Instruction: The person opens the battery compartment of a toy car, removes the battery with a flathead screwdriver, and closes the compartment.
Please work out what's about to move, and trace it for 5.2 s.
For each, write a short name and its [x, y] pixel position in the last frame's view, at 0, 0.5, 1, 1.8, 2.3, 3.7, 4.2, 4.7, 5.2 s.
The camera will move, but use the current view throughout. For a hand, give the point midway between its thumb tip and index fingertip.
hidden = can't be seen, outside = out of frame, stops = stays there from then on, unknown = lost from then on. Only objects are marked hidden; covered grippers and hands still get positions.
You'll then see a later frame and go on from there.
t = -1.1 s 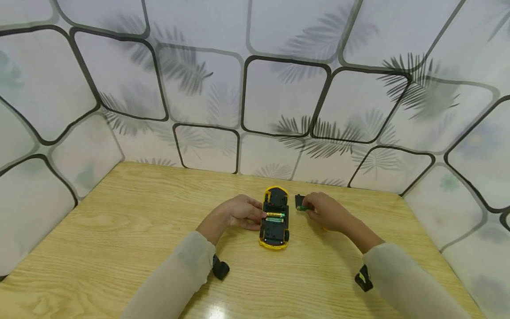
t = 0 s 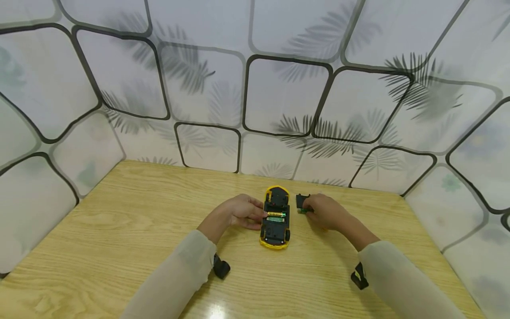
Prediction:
gold battery: [276, 214] [276, 214] [276, 214] [276, 214] [273, 214] [275, 214] [280, 210] [292, 210] [301, 211]
right hand: [305, 213] [303, 210] [291, 203] [275, 213] [273, 218] [276, 217] [281, 214] [293, 213] [302, 215]

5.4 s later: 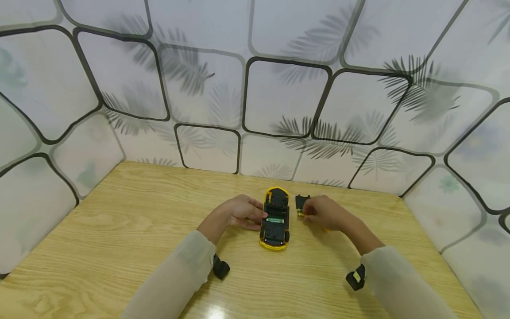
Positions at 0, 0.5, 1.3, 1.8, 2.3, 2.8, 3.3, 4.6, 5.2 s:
green battery: [275, 220] [275, 220] [275, 220] [275, 220] [275, 220] [272, 220] [271, 220] [284, 216] [304, 221]
right hand: [303, 218] [305, 221] [304, 219] [299, 215] [283, 218] [274, 223] [273, 224] [285, 218] [303, 222]

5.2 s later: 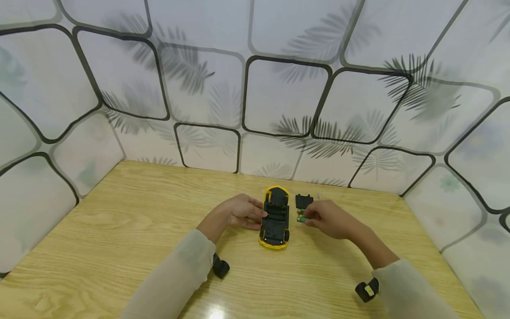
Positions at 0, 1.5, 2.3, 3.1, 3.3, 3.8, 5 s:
right hand: [303, 221] [308, 220] [311, 194] [306, 195] [306, 196] [305, 196] [314, 188]

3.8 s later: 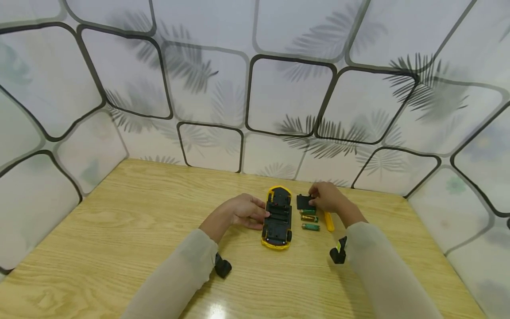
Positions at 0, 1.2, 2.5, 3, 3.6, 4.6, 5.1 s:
black battery cover: [306, 202] [311, 194] [298, 194] [287, 203] [281, 209] stops
right hand: [308, 197] [317, 188] [304, 188] [293, 196] [288, 200] stops

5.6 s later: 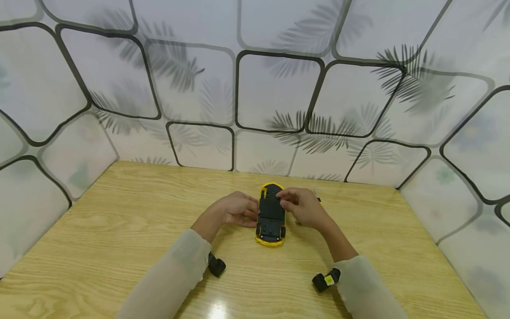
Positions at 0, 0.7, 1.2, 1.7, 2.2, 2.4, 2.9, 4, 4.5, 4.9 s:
right hand: [278, 200] [279, 200] [279, 201] [276, 204] [275, 207] [275, 208] [275, 208] [275, 209] [271, 207] [266, 208]

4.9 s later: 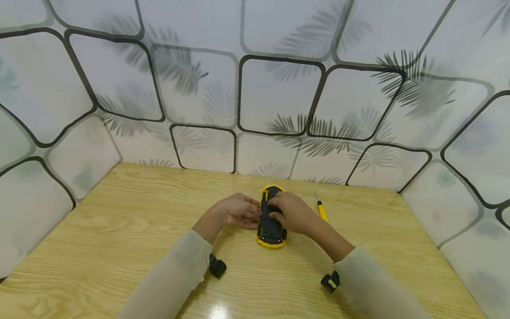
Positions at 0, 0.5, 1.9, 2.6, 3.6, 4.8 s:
left hand: [261, 207] [262, 207] [270, 202] [279, 210] [279, 209] [265, 200]
right hand: [268, 210] [268, 209] [275, 205] [281, 207] [276, 205] [276, 203]

